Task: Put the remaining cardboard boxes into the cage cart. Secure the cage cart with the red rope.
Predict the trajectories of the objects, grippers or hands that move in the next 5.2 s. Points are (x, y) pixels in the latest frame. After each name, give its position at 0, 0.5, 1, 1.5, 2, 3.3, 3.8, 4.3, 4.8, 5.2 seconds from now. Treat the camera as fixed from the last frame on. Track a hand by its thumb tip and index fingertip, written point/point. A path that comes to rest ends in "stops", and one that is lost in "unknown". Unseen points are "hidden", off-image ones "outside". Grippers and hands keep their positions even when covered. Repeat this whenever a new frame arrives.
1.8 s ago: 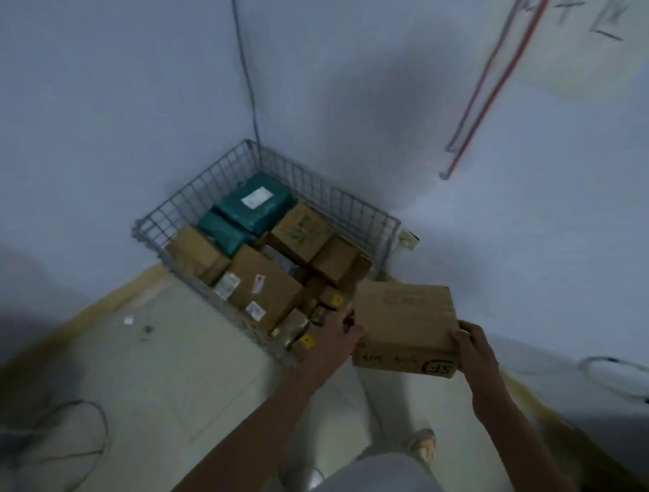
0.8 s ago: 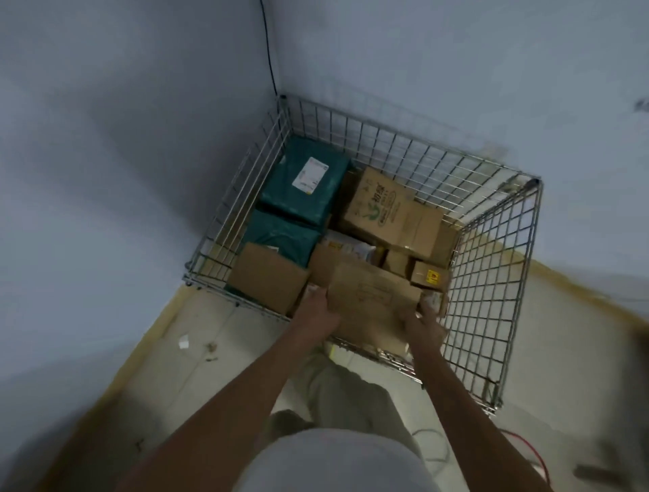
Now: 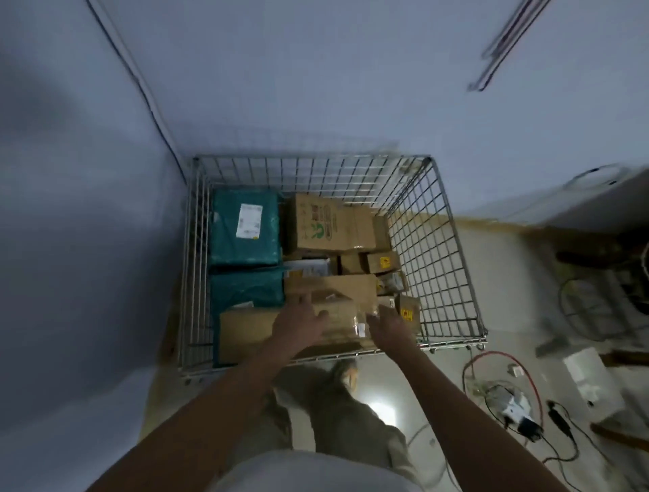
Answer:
brown cardboard box: (336, 324) hidden hidden hidden hidden (344, 311) stops
red rope: (512, 43) (512, 43) (512, 43) (512, 43) outside (522, 113) (517, 250) (460, 265) (424, 271) (422, 271)
left hand: (327, 310)/(307, 290) outside outside outside outside outside (612, 175)/(591, 193) (531, 207)/(533, 219) (485, 225)/(484, 233) (475, 238)/(464, 228)
right hand: (369, 315)/(378, 308) outside outside outside outside outside outside (542, 244)/(540, 245) (480, 248)/(466, 260) (456, 264)/(463, 261)

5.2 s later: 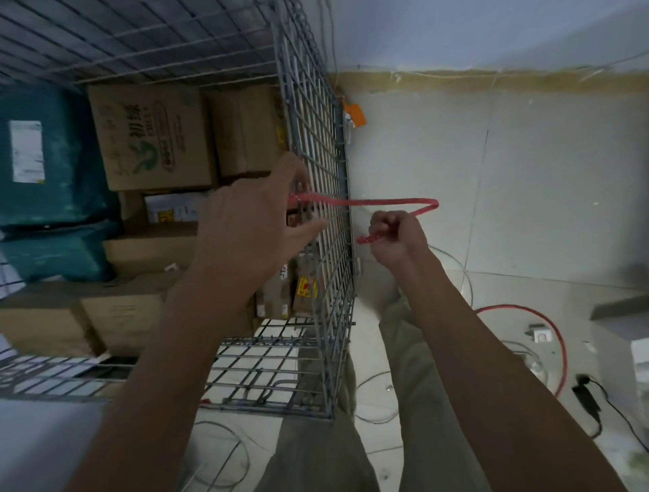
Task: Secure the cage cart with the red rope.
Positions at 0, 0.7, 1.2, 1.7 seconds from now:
red rope: (380, 202) (388, 198) (376, 201) (362, 234)
left hand: (331, 212)/(304, 183) (300, 207)/(278, 240) (308, 211)/(283, 237) (324, 224)/(301, 249)
right hand: (380, 223)/(392, 219) (389, 214)/(363, 222) (407, 214)/(401, 220) (384, 254)/(380, 260)

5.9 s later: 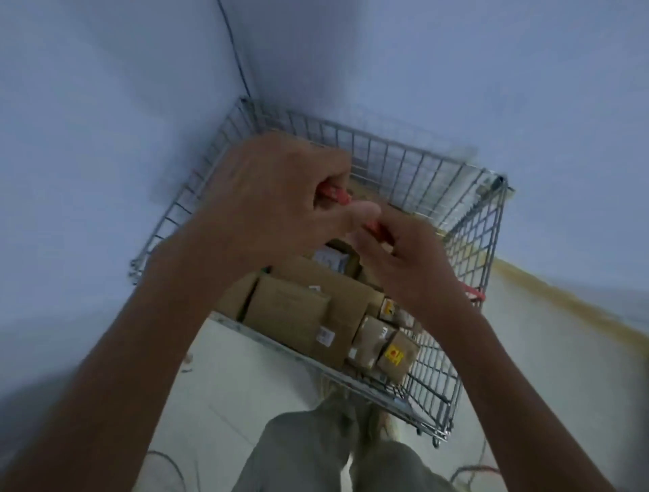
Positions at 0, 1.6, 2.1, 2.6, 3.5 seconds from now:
red rope: hidden (190, 178) (262, 202) (247, 202) (270, 212)

